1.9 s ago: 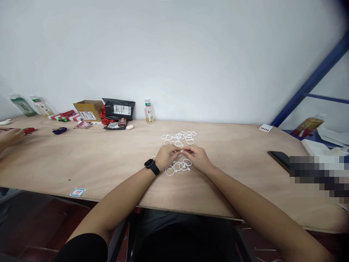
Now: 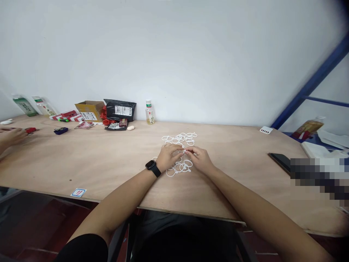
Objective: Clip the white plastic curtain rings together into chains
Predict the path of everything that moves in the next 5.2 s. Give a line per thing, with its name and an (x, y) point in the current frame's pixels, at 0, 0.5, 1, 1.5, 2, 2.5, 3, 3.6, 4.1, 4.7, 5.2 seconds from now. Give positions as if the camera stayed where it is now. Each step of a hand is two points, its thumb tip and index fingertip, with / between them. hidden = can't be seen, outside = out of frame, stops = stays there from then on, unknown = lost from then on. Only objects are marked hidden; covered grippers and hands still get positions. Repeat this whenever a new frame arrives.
white plastic curtain ring: (184, 152) (183, 151) (195, 157) stops
white plastic curtain ring: hidden hidden (191, 144) (192, 147) (185, 148) (184, 154) (182, 154) hidden hidden hidden hidden
white plastic curtain ring: hidden hidden hidden hidden hidden hidden hidden (188, 142) (189, 146) (181, 150) (181, 150)
left hand: (184, 154)/(184, 149) (183, 152)/(183, 151) (179, 154)/(180, 153) (183, 158)/(183, 158) (181, 150)/(182, 145) (182, 152)/(187, 152) (187, 159)/(186, 151) (186, 164)/(184, 157) (184, 157)/(183, 152) (181, 150)/(183, 150) (180, 149)/(182, 150)
right hand: (186, 151)/(184, 151) (184, 151)/(182, 152) (195, 146)/(191, 144) (194, 150)/(194, 150) (187, 152)/(186, 152) (186, 152)/(184, 151) (186, 152)/(185, 154) (193, 145)/(190, 139) (189, 147)/(189, 146) (182, 150)/(181, 148) (182, 149)/(181, 150)

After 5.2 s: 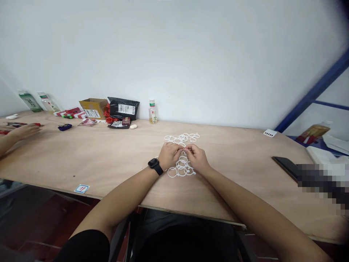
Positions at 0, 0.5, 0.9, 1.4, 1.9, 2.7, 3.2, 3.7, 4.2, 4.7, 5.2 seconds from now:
white plastic curtain ring: hidden hidden hidden hidden hidden hidden hidden hidden (196, 144) (191, 149) (187, 151)
left hand: (183, 149)/(185, 150) (180, 158)/(181, 158) (183, 156)/(181, 156) (183, 156)/(181, 157) (182, 152)/(184, 149) (182, 149)/(183, 149) (182, 148)/(183, 149) (181, 153)/(181, 153) (182, 154)/(181, 155) (191, 147)/(190, 148) (183, 150)/(182, 150)
right hand: (185, 149)/(184, 151) (187, 150)/(182, 145) (187, 151)/(186, 150) (189, 151)/(186, 148) (185, 148)/(181, 147) (184, 148)/(183, 148) (185, 147)/(185, 146) (195, 144)/(191, 141) (199, 145)/(194, 142) (192, 145)/(190, 146) (193, 150)/(190, 150)

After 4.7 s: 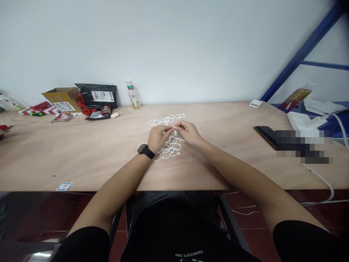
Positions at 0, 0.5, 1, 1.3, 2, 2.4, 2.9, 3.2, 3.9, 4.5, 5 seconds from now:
white plastic curtain ring: hidden hidden (156, 128) (156, 130) (173, 135) (174, 135) (171, 134) hidden hidden hidden hidden
left hand: (173, 129)/(174, 129) (167, 133)/(167, 133) (156, 125)/(154, 122) (154, 127)/(154, 126) (172, 133)/(173, 135) (174, 134)/(175, 135) (153, 127)/(151, 126) (157, 129)/(155, 130) (167, 139)/(170, 139) (164, 131)/(165, 126) (161, 130)/(163, 126)
right hand: (174, 127)/(173, 128) (176, 131)/(174, 131) (180, 133)/(178, 131) (179, 135)/(176, 133) (175, 134)/(172, 131) (175, 134)/(175, 134) (177, 136)/(170, 138) (176, 137)/(171, 137) (176, 135)/(173, 134) stops

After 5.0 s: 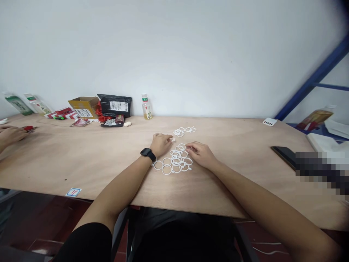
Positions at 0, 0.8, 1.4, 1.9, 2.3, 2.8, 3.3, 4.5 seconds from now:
white plastic curtain ring: (172, 139) (186, 147) (185, 146) hidden hidden hidden hidden hidden
white plastic curtain ring: hidden (166, 138) (167, 137) (173, 137) (185, 145) (183, 148) hidden hidden
left hand: (172, 142)/(174, 139) (187, 148)/(187, 148) (170, 140)/(170, 136) (175, 141)/(173, 143) (185, 151)/(184, 151) (187, 151)/(187, 146) (183, 159)/(185, 157) (186, 156)/(182, 154)
right hand: (188, 149)/(184, 147) (190, 147)/(187, 147) (190, 148)/(185, 149) (190, 146)/(186, 143) (190, 146)/(187, 144) (188, 148)/(186, 148) (195, 134)/(191, 129) unknown

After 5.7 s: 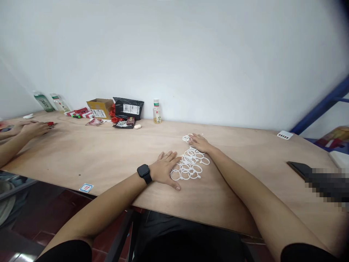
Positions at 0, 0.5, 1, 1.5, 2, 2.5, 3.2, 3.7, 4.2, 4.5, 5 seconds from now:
bunch of white curtain rings: (188, 165) (191, 162) (188, 147) (189, 143) stops
bunch of white curtain rings: (188, 139) (183, 144) hidden hidden hidden hidden hidden hidden hidden hidden hidden
white plastic curtain ring: hidden hidden hidden hidden (191, 151) (191, 158) (192, 161) (187, 160) (155, 152) stops
white plastic curtain ring: hidden hidden hidden hidden hidden hidden hidden hidden (188, 151) (189, 154) (187, 164)
left hand: (180, 188)/(182, 157) (190, 184)/(186, 152) (193, 161)/(187, 142) (190, 148)/(186, 136) (191, 153)/(192, 149) (193, 159)/(188, 161) (194, 161)/(188, 163) (189, 157)/(188, 156) (158, 149)/(158, 148) (186, 156)/(188, 150) (192, 162)/(185, 160)
right hand: (189, 141)/(189, 136) (196, 163)/(191, 147) (190, 152)/(191, 139) (196, 152)/(194, 149) (194, 150)/(193, 151) (193, 157)/(191, 159) (195, 161)/(193, 162) (194, 158)/(189, 156) (191, 156)/(186, 153) (191, 157)/(189, 156) (189, 160)/(189, 163)

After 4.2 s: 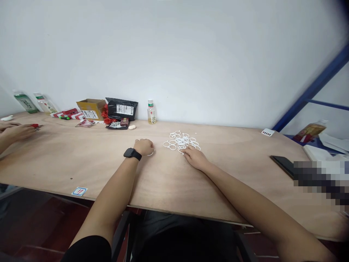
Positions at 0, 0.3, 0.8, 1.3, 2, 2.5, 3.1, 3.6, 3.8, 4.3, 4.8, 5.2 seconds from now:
white plastic curtain ring: (182, 150) (183, 152) (182, 162) (183, 166) (177, 164) (169, 158) stops
white plastic curtain ring: hidden hidden hidden hidden hidden hidden (191, 148) (186, 149) (186, 153) (188, 158) (188, 164) (188, 166)
left hand: (153, 149)/(154, 148) (181, 155)/(182, 149) (186, 160)/(180, 159) (188, 165)/(181, 163) (181, 162)/(176, 160) (177, 159)/(176, 151) (173, 153)/(174, 154) (182, 152)/(182, 152) (185, 157)/(187, 158) (184, 159)/(186, 159) (188, 171)/(187, 164) (192, 172)/(186, 165)
right hand: (185, 154)/(180, 152) (185, 155)/(184, 155) (184, 158)/(183, 161) (187, 163)/(185, 165) (186, 160)/(182, 158) (195, 151)/(192, 147) (194, 150)/(191, 147) (190, 152)/(186, 150) (191, 151)/(187, 148) (189, 153)/(189, 157) (190, 159)/(190, 160) (190, 159)/(190, 162)

